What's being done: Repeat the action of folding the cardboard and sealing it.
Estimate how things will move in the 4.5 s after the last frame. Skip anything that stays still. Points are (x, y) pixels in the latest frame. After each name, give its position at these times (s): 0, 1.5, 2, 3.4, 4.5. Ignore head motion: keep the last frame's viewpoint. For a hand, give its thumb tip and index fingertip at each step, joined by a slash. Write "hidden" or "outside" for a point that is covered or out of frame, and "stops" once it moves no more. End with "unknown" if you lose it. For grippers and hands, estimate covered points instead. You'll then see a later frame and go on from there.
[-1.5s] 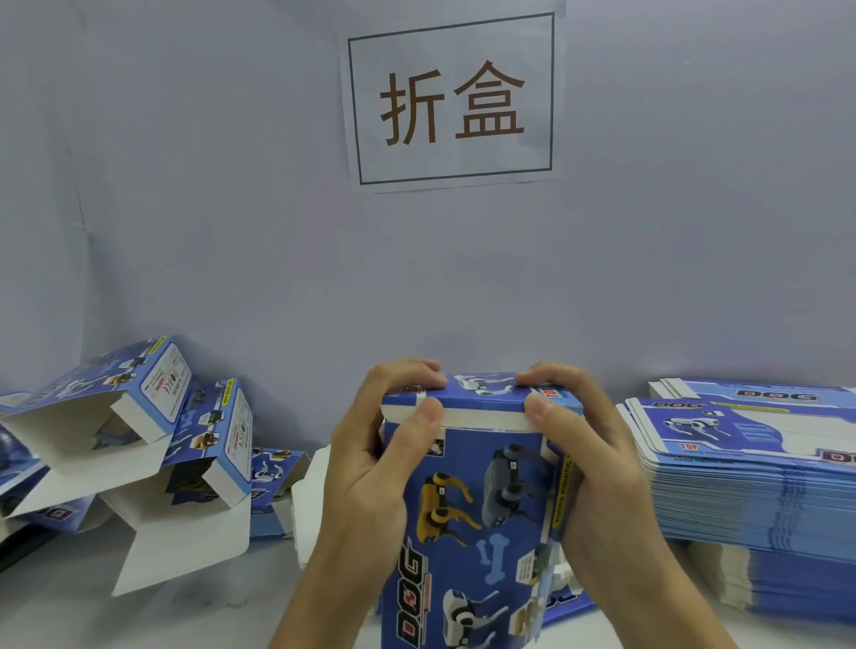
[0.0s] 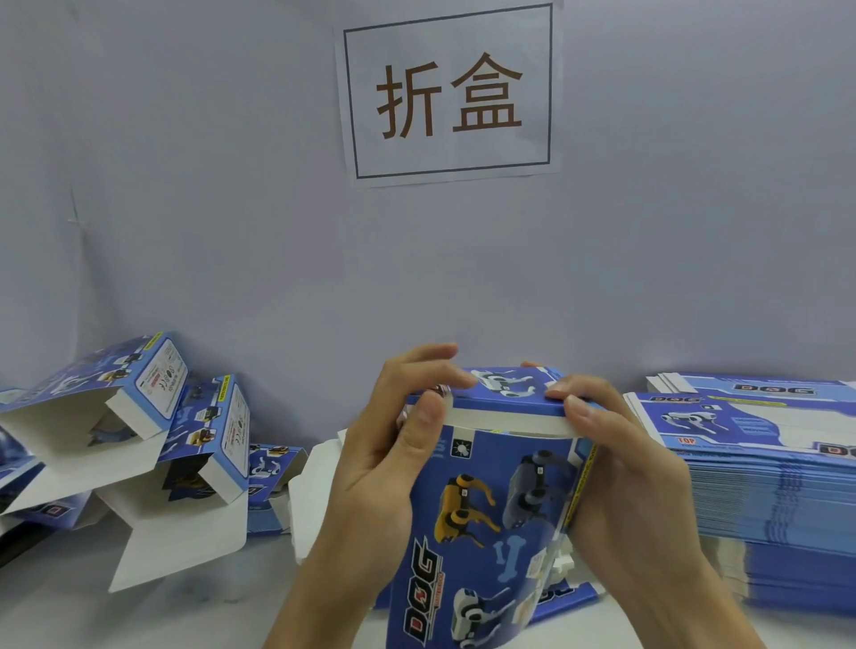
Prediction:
blue robot dog cardboard box: (484, 515) (485, 512) (481, 512) (477, 492) (492, 548)
left hand: (435, 377)/(469, 375) (462, 404)/(457, 383) (456, 397)/(450, 381) (446, 399)/(391, 330) (410, 419)/(395, 357)
right hand: (556, 390)/(587, 391) (546, 427)/(533, 393) (521, 412)/(526, 400) (506, 434)/(533, 346) (529, 405)/(526, 374)

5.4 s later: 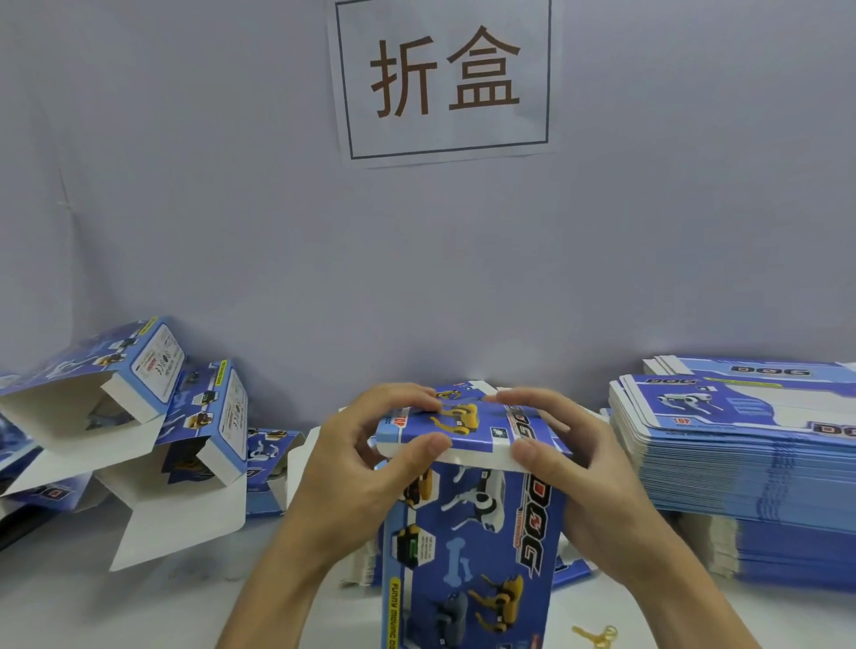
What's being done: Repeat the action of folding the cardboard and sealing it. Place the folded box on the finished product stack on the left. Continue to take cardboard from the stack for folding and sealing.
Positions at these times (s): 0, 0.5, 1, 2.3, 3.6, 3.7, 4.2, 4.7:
blue robot dog cardboard box: (472, 527) (520, 492) hidden hidden hidden hidden hidden hidden
blue robot dog cardboard box: (457, 391) (457, 391) (443, 431) (507, 354) (432, 388) (399, 430) (487, 463) (486, 502)
left hand: (450, 430)/(442, 400) (480, 500)/(463, 416) (423, 469)/(402, 437) (463, 421)/(498, 407) (378, 335)/(378, 359) (356, 342)/(389, 366) (454, 372)/(434, 343) (476, 384)/(380, 293)
right hand: (517, 450)/(494, 394) (672, 354)/(598, 344) (514, 431)/(496, 431) (449, 448)/(558, 334) (481, 447)/(513, 350) (452, 484)/(485, 359) (525, 389)/(530, 327) (524, 388)/(584, 297)

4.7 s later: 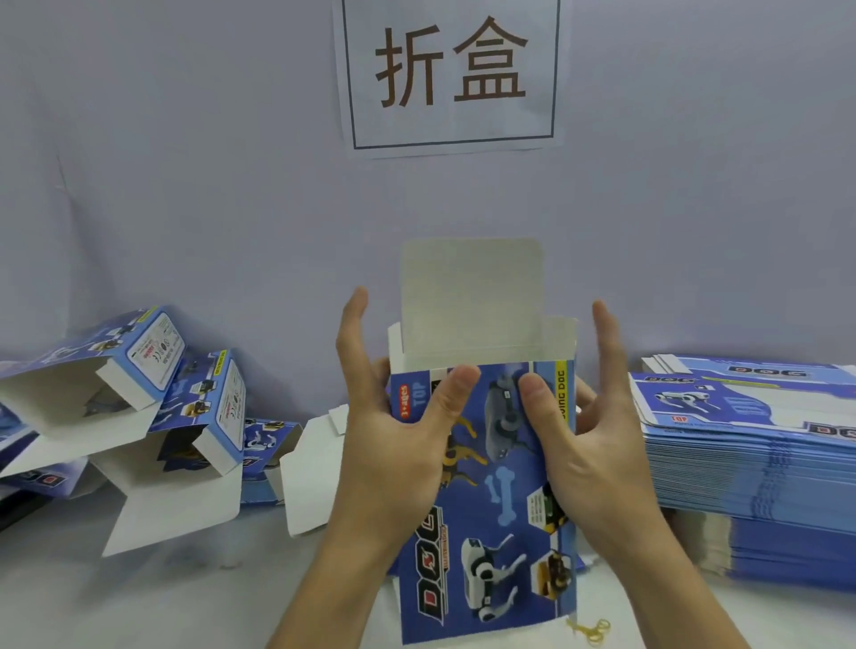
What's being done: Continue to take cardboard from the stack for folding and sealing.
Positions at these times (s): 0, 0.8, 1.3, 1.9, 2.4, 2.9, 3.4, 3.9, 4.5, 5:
blue robot dog cardboard box: (486, 492) (470, 502) (468, 485) (471, 488) (474, 493) (466, 490) (435, 423) (528, 347) (467, 481) (475, 499)
left hand: (478, 375)/(383, 283) (394, 365)/(392, 292) (409, 378)/(423, 350) (413, 345)/(424, 332) (409, 357)/(439, 358) (448, 382)/(445, 349) (364, 330)/(357, 323) (485, 402)/(434, 364) (454, 377)/(423, 329) (399, 349)/(435, 374)
right hand: (525, 380)/(588, 291) (539, 379)/(519, 308) (530, 396)/(508, 355) (540, 350)/(521, 350) (524, 374)/(519, 360) (530, 400)/(513, 376) (519, 354)/(533, 321) (569, 334)/(584, 320) (492, 381)/(503, 335) (561, 352)/(504, 386)

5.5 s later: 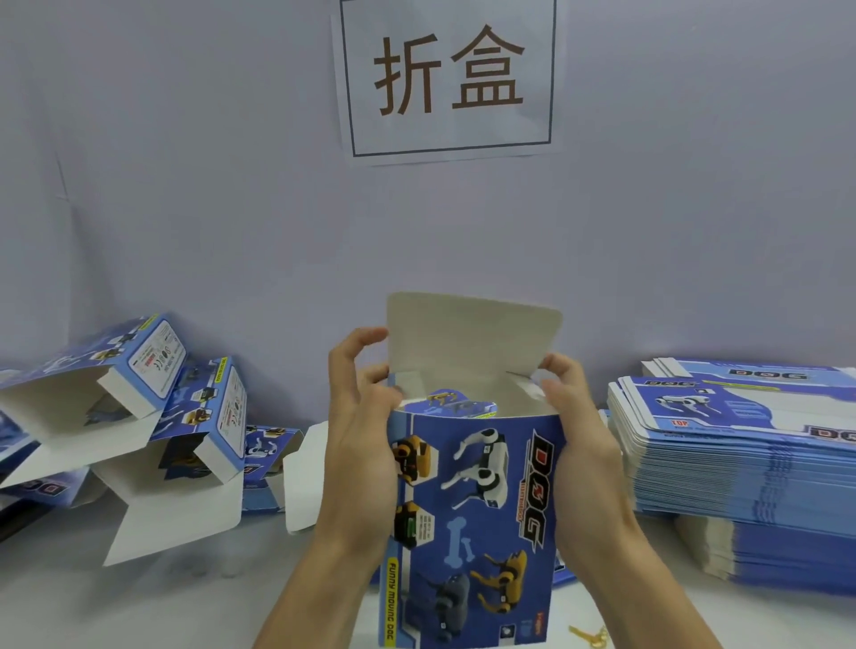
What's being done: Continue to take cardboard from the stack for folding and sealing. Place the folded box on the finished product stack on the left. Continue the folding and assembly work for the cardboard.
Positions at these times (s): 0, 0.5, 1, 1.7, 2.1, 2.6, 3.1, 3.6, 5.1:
blue robot dog cardboard box: (475, 519) (474, 495) (465, 505) (141, 251) hidden hidden hidden hidden hidden
blue robot dog cardboard box: (401, 413) (401, 413) (401, 413) (401, 413) (447, 431) (495, 410) (477, 368) (523, 340) (491, 478)
left hand: (394, 381)/(396, 336) (421, 402)/(410, 359) (421, 412)/(421, 368) (271, 332)/(246, 355) (420, 477)/(404, 444) (479, 451)/(469, 446) (432, 425)/(432, 418) (457, 419)/(482, 410) (427, 358)/(393, 301)
right hand: (529, 372)/(506, 370) (525, 398)/(498, 355) (511, 409)/(508, 364) (644, 379)/(591, 364) (499, 452)/(489, 462) (502, 393)/(475, 421) (518, 406)/(528, 385) (484, 446)/(560, 349) (533, 374)/(573, 293)

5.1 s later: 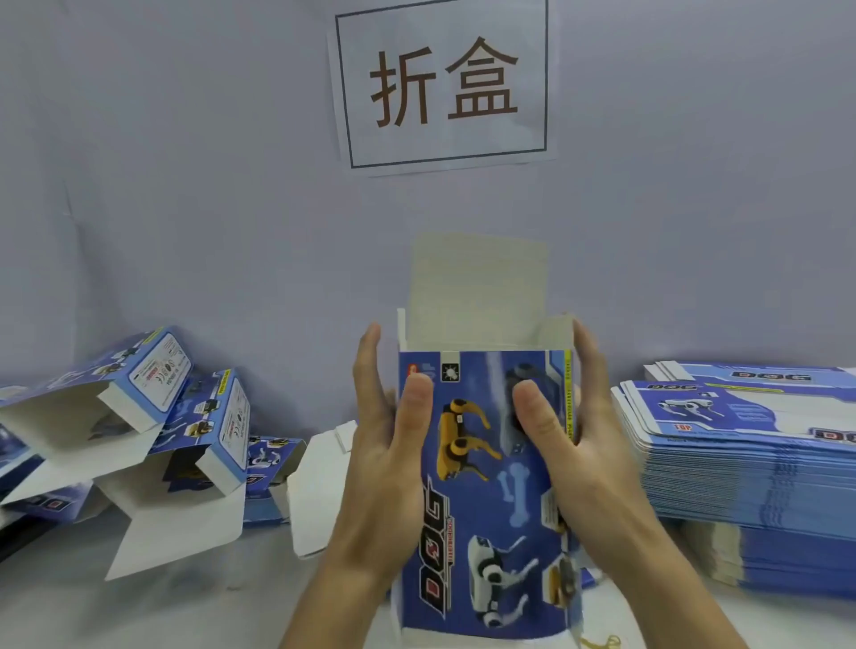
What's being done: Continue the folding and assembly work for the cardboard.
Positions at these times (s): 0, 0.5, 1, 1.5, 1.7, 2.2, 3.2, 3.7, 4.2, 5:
blue robot dog cardboard box: (488, 488) (469, 506) (481, 522) (476, 503) (478, 501) (474, 497) (468, 502) (473, 502) (466, 503) (464, 503)
left hand: (424, 369)/(390, 312) (400, 359)/(385, 322) (403, 379)/(388, 307) (454, 404)/(439, 365) (464, 384)/(438, 349) (444, 395)/(422, 370) (410, 370)/(416, 355) (422, 380)/(438, 374) (386, 377)/(416, 377) (451, 391)/(420, 369)
right hand: (530, 383)/(569, 301) (470, 414)/(508, 317) (553, 391)/(547, 312) (537, 393)/(508, 353) (503, 404)/(521, 350) (525, 390)/(513, 376) (515, 381)/(509, 365) (531, 409)/(523, 386) (534, 389)/(511, 380) (501, 384)/(495, 357)

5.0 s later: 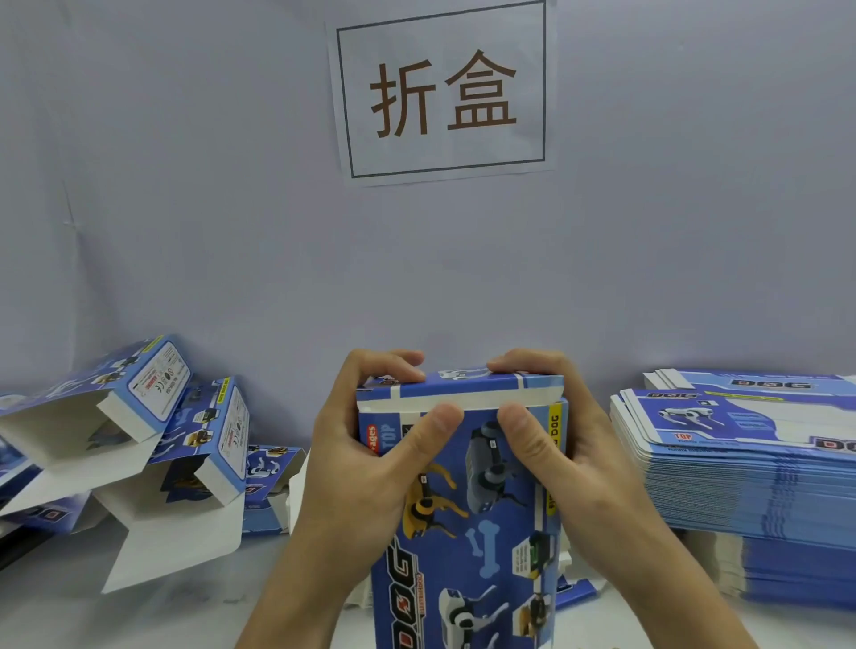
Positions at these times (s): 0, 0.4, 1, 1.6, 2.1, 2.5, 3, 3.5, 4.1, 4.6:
blue robot dog cardboard box: (465, 517) (468, 518) (466, 522) (474, 525) (468, 521) (475, 505) (489, 514) (481, 507) (491, 515) (509, 520)
left hand: (452, 403)/(421, 381) (408, 379)/(420, 377) (405, 377)/(429, 389) (430, 388)/(444, 395) (446, 414)/(430, 385) (495, 416)/(453, 368) (541, 445)/(502, 406) (443, 384)/(421, 335) (439, 396)/(458, 381) (440, 365)/(479, 356)
right hand: (502, 396)/(496, 368) (539, 367)/(500, 371) (531, 401)/(507, 384) (515, 447)/(515, 371) (529, 402)/(525, 381) (547, 377)/(533, 372) (533, 391)/(531, 394) (544, 399)/(539, 401) (552, 421)/(540, 407) (555, 401)/(550, 387)

